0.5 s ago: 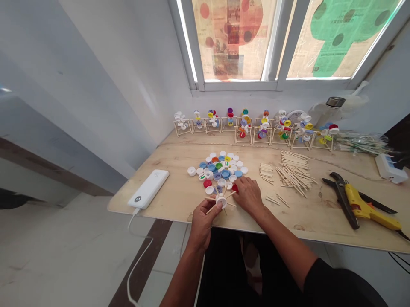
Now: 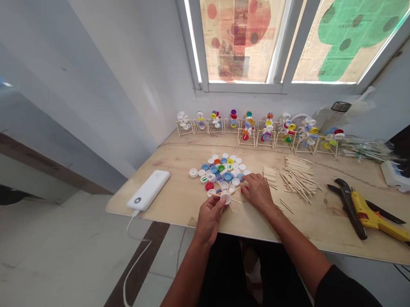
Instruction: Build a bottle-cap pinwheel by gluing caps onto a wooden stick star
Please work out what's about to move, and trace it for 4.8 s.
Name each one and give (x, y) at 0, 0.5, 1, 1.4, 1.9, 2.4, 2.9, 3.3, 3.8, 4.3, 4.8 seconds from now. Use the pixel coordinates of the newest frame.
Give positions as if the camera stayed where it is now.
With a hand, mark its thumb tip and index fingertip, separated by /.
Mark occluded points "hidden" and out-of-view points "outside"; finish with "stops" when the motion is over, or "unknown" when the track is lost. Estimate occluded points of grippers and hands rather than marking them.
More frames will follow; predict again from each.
wooden stick star with white cap hub: (225, 199) (225, 197) (213, 211) (195, 229) (188, 199) (202, 177) (198, 187) (231, 197) (232, 195) (235, 197) (236, 197)
white bottle cap: (247, 172) (247, 172) (247, 172) (247, 172) (247, 172) (247, 172) (247, 172) (247, 172) (247, 174) (253, 190) (252, 190)
left hand: (226, 199)/(224, 199) (225, 197)/(224, 198) (213, 211)/(215, 207) (192, 230)/(197, 224) (188, 201)/(187, 201) (201, 179)/(199, 180) (200, 187)/(198, 189) (232, 197)/(230, 198) (234, 196)/(230, 196) (236, 198)/(233, 198) (237, 198)/(234, 199)
right hand: (244, 186)/(241, 180) (237, 168)/(236, 168) (224, 166)/(223, 168) (194, 189)/(194, 190) (231, 195)/(234, 175) (217, 195)/(222, 175) (229, 192)/(230, 178) (253, 177)/(251, 176) (248, 176)/(249, 174) (254, 191)/(252, 189) (255, 191)/(253, 190)

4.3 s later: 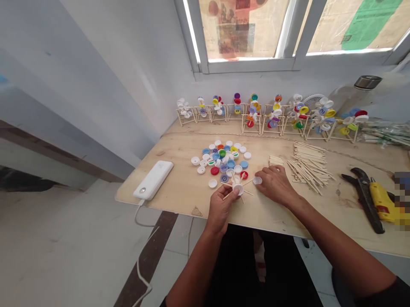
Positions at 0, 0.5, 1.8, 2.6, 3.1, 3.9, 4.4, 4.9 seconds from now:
wooden stick star with white cap hub: (238, 188) (238, 189) (239, 190) (240, 191) (246, 194) stops
left hand: (239, 190)/(236, 189) (240, 190)/(236, 190) (241, 190)/(238, 190) (244, 193)/(239, 192) (249, 201)/(245, 193) (249, 203)/(245, 194) (248, 203)/(245, 194) (247, 204)/(244, 198)
right hand: (258, 182)/(256, 179) (259, 182)/(257, 180) (259, 182)/(257, 177) (262, 190)/(257, 183) (249, 199)/(247, 195) stops

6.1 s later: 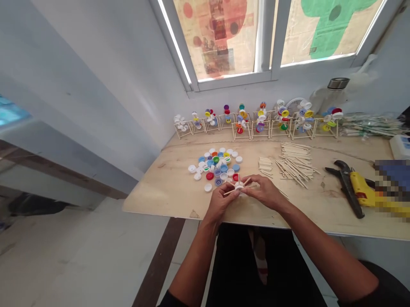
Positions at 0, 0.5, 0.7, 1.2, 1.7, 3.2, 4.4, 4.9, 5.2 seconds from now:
wooden stick star with white cap hub: (239, 186) (246, 177) (249, 172) (257, 153) (253, 153) (243, 157) (243, 162) stops
left hand: (240, 192)/(238, 189) (246, 181)/(242, 180) (250, 175)/(246, 176) (258, 152)/(254, 154) (255, 154)/(250, 156) (244, 160)/(241, 159) (243, 163)/(241, 163) stops
right hand: (242, 188)/(241, 183) (276, 182)/(272, 181) (273, 182)/(269, 181) (264, 156)/(262, 158) (266, 157)/(263, 160) (253, 177)/(253, 175) (269, 171)/(269, 175) stops

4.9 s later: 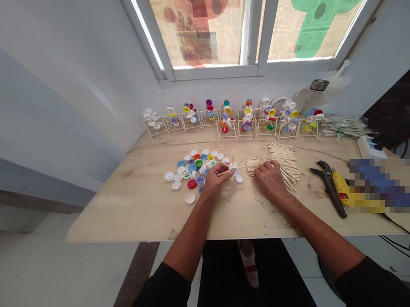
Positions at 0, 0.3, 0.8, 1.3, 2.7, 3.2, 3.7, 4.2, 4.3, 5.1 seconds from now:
wooden stick star with white cap hub: (233, 169) (234, 169) (230, 169) (223, 167) (225, 168) (228, 167) (235, 167) (240, 163) (238, 164) (230, 163)
white bottle cap: (240, 179) (240, 179) (240, 179) (240, 179) (238, 188) (250, 164) (250, 167) (253, 167) (250, 168) (248, 171)
left hand: (234, 173)/(229, 173) (235, 172)/(230, 173) (230, 172)/(227, 170) (223, 169)/(220, 166) (225, 169)/(222, 167) (228, 171)/(225, 164) (237, 172)/(232, 171) (241, 166)/(237, 161) (240, 167)/(237, 162) (232, 166)/(226, 162)
right hand: (258, 174)/(258, 177) (259, 175)/(259, 179) (255, 175)/(255, 179) (260, 169)/(259, 172) (239, 189)/(240, 187) (250, 167)/(246, 159) (248, 173)/(245, 164) (250, 171)/(248, 164) (249, 172)/(247, 164) (244, 177)/(248, 170)

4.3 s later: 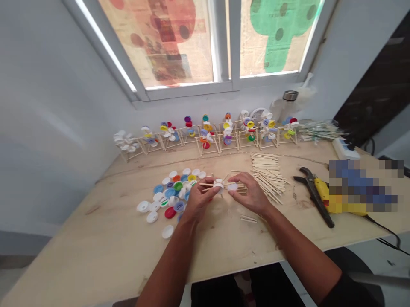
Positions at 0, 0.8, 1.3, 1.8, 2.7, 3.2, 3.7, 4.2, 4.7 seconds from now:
wooden stick star with white cap hub: (218, 185) (210, 185) (209, 185) (212, 185) (215, 187) stops
white bottle cap: (233, 187) (232, 190) (228, 201) (226, 208) stops
left hand: (220, 188)/(218, 182) (211, 188)/(207, 183) (210, 188)/(205, 182) (212, 189)/(208, 184) (216, 191)/(215, 183) (218, 194)/(215, 184) (220, 191)/(217, 189) stops
right hand: (231, 192)/(229, 184) (228, 197)/(231, 189) (225, 211)/(226, 200) (225, 216)/(224, 207) (229, 194)/(231, 197) (231, 189)/(231, 193) stops

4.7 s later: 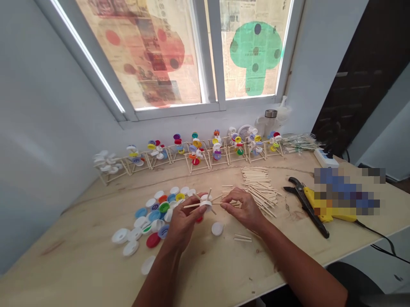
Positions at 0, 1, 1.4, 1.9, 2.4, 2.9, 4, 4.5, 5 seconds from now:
left hand: (207, 206)/(207, 204) (208, 214)/(208, 201) (209, 214)/(209, 203) (205, 210)/(200, 209) (205, 208)/(201, 207) stops
right hand: (221, 204)/(222, 209) (222, 206)/(223, 210) (223, 206)/(223, 208) (226, 209)/(226, 213) (232, 214)/(236, 222) (231, 211)/(235, 219) (230, 214)/(229, 220) (232, 220)/(232, 225) (235, 223)/(238, 230)

